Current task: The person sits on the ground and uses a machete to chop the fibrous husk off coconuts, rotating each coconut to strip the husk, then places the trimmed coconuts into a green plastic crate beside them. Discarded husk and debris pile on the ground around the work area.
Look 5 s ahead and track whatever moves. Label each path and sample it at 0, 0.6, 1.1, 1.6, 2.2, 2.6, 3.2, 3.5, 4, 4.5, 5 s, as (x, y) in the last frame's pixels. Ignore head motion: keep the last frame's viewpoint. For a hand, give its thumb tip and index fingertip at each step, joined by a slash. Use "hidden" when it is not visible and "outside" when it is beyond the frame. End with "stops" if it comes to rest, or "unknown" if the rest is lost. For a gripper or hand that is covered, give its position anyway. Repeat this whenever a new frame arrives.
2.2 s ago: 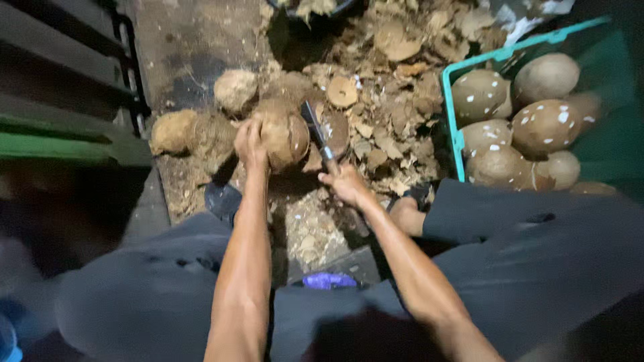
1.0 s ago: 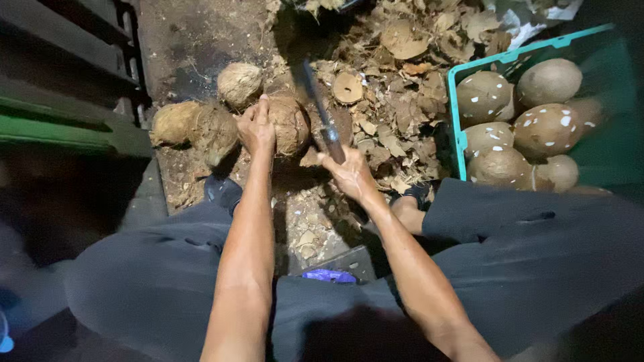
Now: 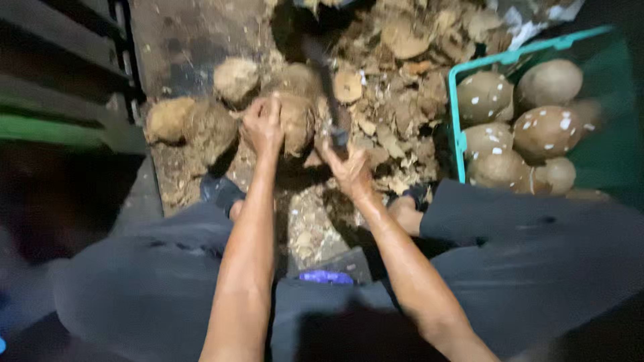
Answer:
machete: (330, 101) (315, 130) (361, 83) (356, 104) (339, 108) (331, 124) (347, 88) (320, 105) (322, 126) (328, 110) (341, 86)
left hand: (277, 88)/(265, 94) (257, 98)/(254, 103) (286, 90)/(273, 90) (281, 89)/(269, 90) (281, 90)/(269, 94) (276, 92)/(265, 94) (275, 92)/(268, 93) (278, 92)/(269, 95) (259, 97)/(258, 97) (274, 93)/(266, 96) (274, 92)/(269, 99)
right hand: (324, 149)/(330, 157) (317, 169)/(331, 177) (338, 144)/(348, 162) (330, 146)/(332, 159) (329, 151)/(338, 163) (323, 152)/(337, 156) (329, 149)/(336, 167) (319, 152)/(326, 164) (318, 166)/(325, 175) (326, 151)/(339, 161) (331, 149)/(340, 163)

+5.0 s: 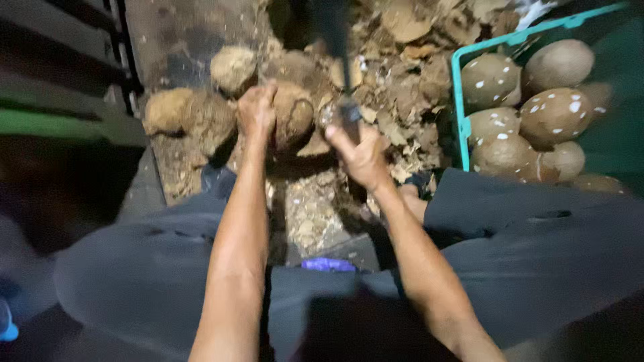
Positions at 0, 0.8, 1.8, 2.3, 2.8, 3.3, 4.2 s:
machete: (342, 70) (341, 81) (338, 107) (347, 80) (355, 71) (321, 109) (373, 70)
brown coconut: (284, 115) (287, 113) (291, 108) (292, 107) (292, 104) (287, 108) (297, 110)
left hand: (273, 78)/(269, 86) (280, 77)/(269, 83) (283, 74)/(273, 83) (280, 68)/(275, 82) (278, 72)/(272, 86) (277, 72)/(272, 85) (290, 79)/(278, 79)
right hand: (332, 137)/(342, 151) (327, 138)/(338, 155) (329, 140)/(342, 153) (337, 138)/(340, 149) (334, 137)/(340, 150) (325, 144)/(330, 145) (357, 126)/(362, 133)

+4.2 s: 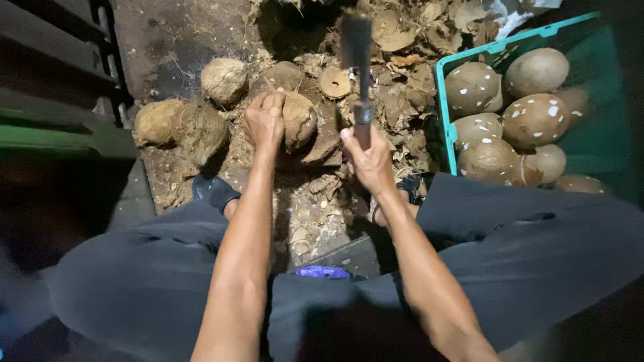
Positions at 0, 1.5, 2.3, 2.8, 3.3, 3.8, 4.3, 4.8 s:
machete: (360, 80) (319, 115) (321, 122) (332, 110) (314, 119) (298, 115) (331, 108) (354, 83)
left hand: (279, 91)/(268, 90) (274, 96)/(263, 98) (272, 109)/(258, 97) (273, 91)/(262, 95) (273, 93)/(263, 99) (271, 97)/(263, 101) (277, 98)/(253, 100) (277, 97)/(261, 96)
right hand: (346, 134)/(352, 142) (326, 156)/(330, 164) (319, 164)/(335, 173) (325, 153)/(335, 166) (318, 160)/(330, 169) (320, 157)/(320, 159) (329, 153)/(339, 164) (338, 145)/(346, 160)

